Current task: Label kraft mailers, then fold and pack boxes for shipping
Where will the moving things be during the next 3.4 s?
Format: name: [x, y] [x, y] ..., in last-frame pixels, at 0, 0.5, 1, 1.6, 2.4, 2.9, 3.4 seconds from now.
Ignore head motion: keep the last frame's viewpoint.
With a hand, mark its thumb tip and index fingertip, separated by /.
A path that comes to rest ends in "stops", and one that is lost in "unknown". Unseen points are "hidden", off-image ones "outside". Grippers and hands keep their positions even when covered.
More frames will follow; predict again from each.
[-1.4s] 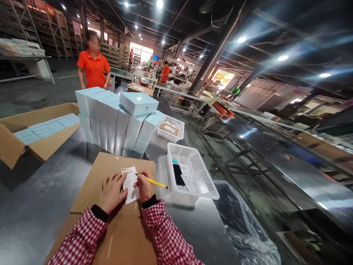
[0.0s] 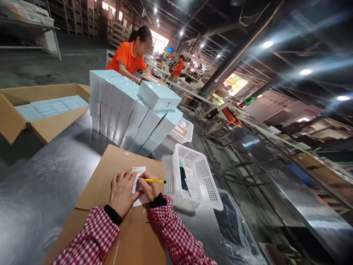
yellow pen: [153, 180] [153, 180] [153, 179] [154, 179] [155, 179] [154, 178] [166, 199]
left hand: [137, 187]/[138, 173] [137, 188]/[138, 174] [137, 188]/[138, 174] [139, 188]/[138, 174] [140, 189]/[137, 174] [140, 188]/[138, 174] [137, 182]/[132, 168]
right hand: [141, 179]/[139, 183] [141, 179]/[141, 183] [141, 179]/[140, 183] [142, 178]/[141, 182] [142, 177]/[142, 181] [143, 178]/[143, 182] [148, 184]/[152, 178]

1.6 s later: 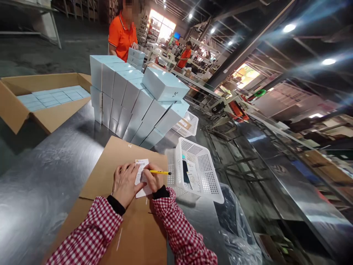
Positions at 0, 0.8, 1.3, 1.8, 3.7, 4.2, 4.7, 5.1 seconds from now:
yellow pen: [158, 172] [158, 172] [158, 172] [163, 187] [207, 195] [206, 199] [218, 194] [213, 188]
white paper order slip: [143, 177] [143, 177] [143, 177] [142, 175] [187, 183] [181, 199] [176, 215] [180, 236]
strip of shipping labels: hidden hidden hidden hidden [130, 233] [133, 248] stops
left hand: [142, 180]/[141, 167] [142, 181]/[140, 167] [142, 181]/[141, 167] [140, 175]/[135, 160] [155, 204]/[145, 198] [181, 211]/[167, 193] [179, 223]/[167, 207] [179, 242]/[162, 222]
right hand: [145, 170]/[144, 174] [146, 170]/[145, 174] [146, 171]/[146, 175] [151, 177]/[155, 171] [202, 181]/[197, 180] [194, 187]/[189, 183] [218, 185]/[216, 181] [206, 209]/[197, 205]

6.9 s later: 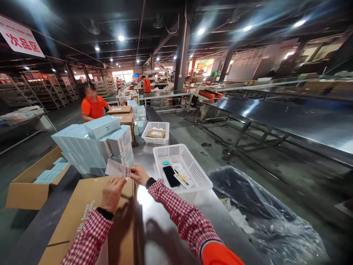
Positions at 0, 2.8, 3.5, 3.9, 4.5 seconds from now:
white paper order slip: [117, 169] [130, 169] stops
strip of shipping labels: [103, 255] outside outside hidden outside
left hand: [124, 183]/[127, 182] outside outside unknown

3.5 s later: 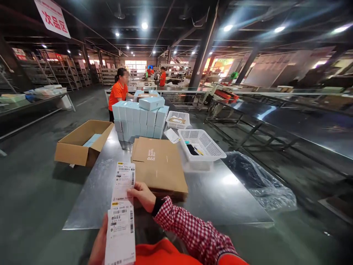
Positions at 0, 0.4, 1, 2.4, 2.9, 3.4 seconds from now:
strip of shipping labels: [122, 213] [121, 209] [132, 197] [145, 188] [153, 187] [160, 190]
white shipping label: hidden hidden hidden hidden [149, 168] [159, 167]
right hand: [127, 191]/[124, 189] [132, 185]/[128, 183] [135, 197]/[131, 195] [159, 172]/[158, 179] [152, 186]/[148, 185] [163, 159]/[159, 164]

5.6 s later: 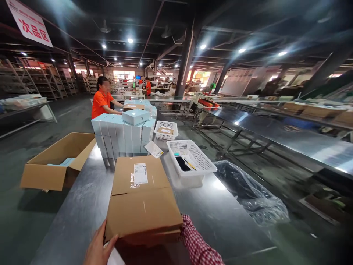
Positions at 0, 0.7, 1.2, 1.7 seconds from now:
white paper order slip: [153, 149] [134, 153] [222, 176] [191, 194]
strip of shipping labels: [115, 258] hidden hidden outside
flat kraft mailer box: [142, 194] [112, 204] [204, 241] [187, 244]
white shipping label: [141, 174] [117, 181] [199, 211] [181, 223]

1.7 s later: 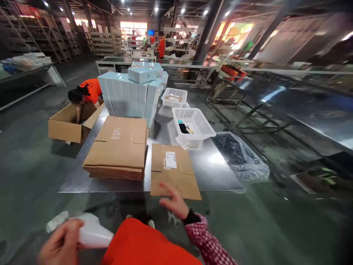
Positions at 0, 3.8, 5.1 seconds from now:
strip of shipping labels: [93, 234] hidden [100, 170]
flat kraft mailer box: [119, 143] [169, 167] [168, 165]
right hand: [161, 200]/[159, 185] [178, 161]/[180, 158] [102, 161]/[103, 163]

